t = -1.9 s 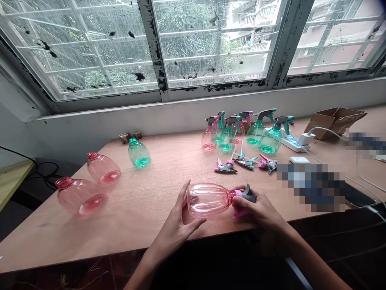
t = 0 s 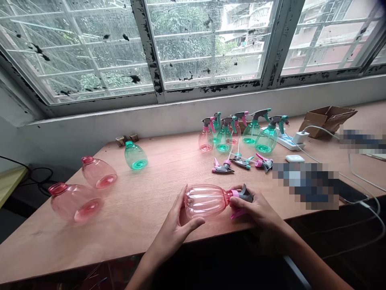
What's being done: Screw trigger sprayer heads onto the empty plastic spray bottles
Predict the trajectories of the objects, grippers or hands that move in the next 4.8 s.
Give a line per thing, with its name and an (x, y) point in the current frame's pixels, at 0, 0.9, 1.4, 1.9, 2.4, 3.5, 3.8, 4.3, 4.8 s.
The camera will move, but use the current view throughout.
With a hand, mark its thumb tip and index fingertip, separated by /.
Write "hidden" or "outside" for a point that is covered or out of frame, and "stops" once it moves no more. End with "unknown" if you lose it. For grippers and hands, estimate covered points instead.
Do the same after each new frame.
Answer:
pink plastic spray bottle: (206, 201) (205, 200) (206, 201) (207, 201) (207, 200) (210, 196) (208, 202) (204, 227) (185, 239)
pink and grey trigger sprayer head: (243, 195) (243, 196) (243, 197) (243, 196) (243, 197) (246, 194) (246, 199) (254, 230) (239, 233)
left hand: (201, 216)/(187, 185) (202, 218)/(187, 183) (203, 219)/(184, 182) (203, 222)/(186, 183) (198, 215)/(182, 182) (198, 213)/(190, 184) (202, 218)/(189, 185) (172, 237)/(186, 193) (157, 235)/(165, 213)
right hand: (229, 198)/(230, 193) (230, 198)/(230, 193) (229, 201)/(228, 197) (230, 199)/(230, 196) (231, 198)/(230, 197) (232, 193)/(232, 198) (232, 200)/(232, 201) (235, 246)/(231, 221) (225, 235)/(218, 231)

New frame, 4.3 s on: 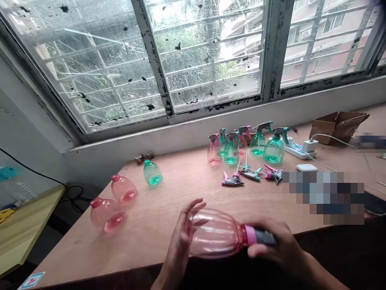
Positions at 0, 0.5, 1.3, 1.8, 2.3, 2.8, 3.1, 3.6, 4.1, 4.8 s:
pink plastic spray bottle: (216, 234) (201, 244) (197, 156) (198, 159) stops
pink and grey trigger sprayer head: (262, 237) (247, 238) (195, 139) (197, 142) stops
pink plastic spray bottle: (108, 215) (108, 215) (108, 215) (108, 215) (108, 215) (191, 211) (198, 210) (206, 210) (208, 211) (212, 213)
pink and grey trigger sprayer head: (233, 181) (233, 181) (233, 181) (233, 181) (233, 181) (228, 207) (273, 181) (299, 187) (269, 192) (246, 203)
left hand: (190, 238)/(199, 204) (178, 237)/(183, 220) (192, 218)/(185, 200) (195, 219)/(187, 200) (103, 210)/(68, 212) (196, 219)/(181, 198) (203, 223)/(188, 200) (201, 227)/(195, 201) (204, 227)/(189, 200) (210, 229)/(200, 203)
right hand: (246, 253)/(241, 230) (235, 240)/(230, 239) (193, 142)/(194, 138) (197, 142)/(198, 137) (220, 163)/(218, 155) (227, 212)/(220, 200) (284, 185)/(277, 177) (312, 180)/(297, 175) (280, 183)/(265, 182) (235, 207)/(234, 195)

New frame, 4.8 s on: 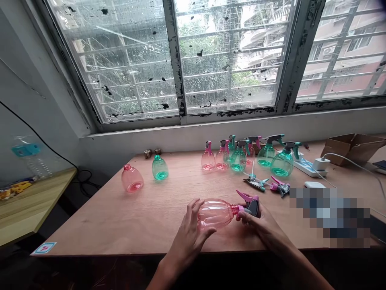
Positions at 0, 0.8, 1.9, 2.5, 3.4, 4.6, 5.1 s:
pink plastic spray bottle: (215, 213) (215, 214) (217, 222) (218, 221) (219, 219) (216, 217) (219, 222)
left hand: (212, 227)/(205, 201) (213, 230)/(201, 201) (211, 231)/(198, 198) (208, 225)/(200, 197) (216, 239)/(202, 196) (213, 232)/(203, 201) (212, 240)/(191, 195)
right hand: (239, 209)/(238, 198) (236, 213)/(234, 215) (240, 215)/(241, 216) (239, 215)/(240, 217) (241, 214)/(243, 219) (237, 212)/(237, 216) (241, 217)/(240, 220)

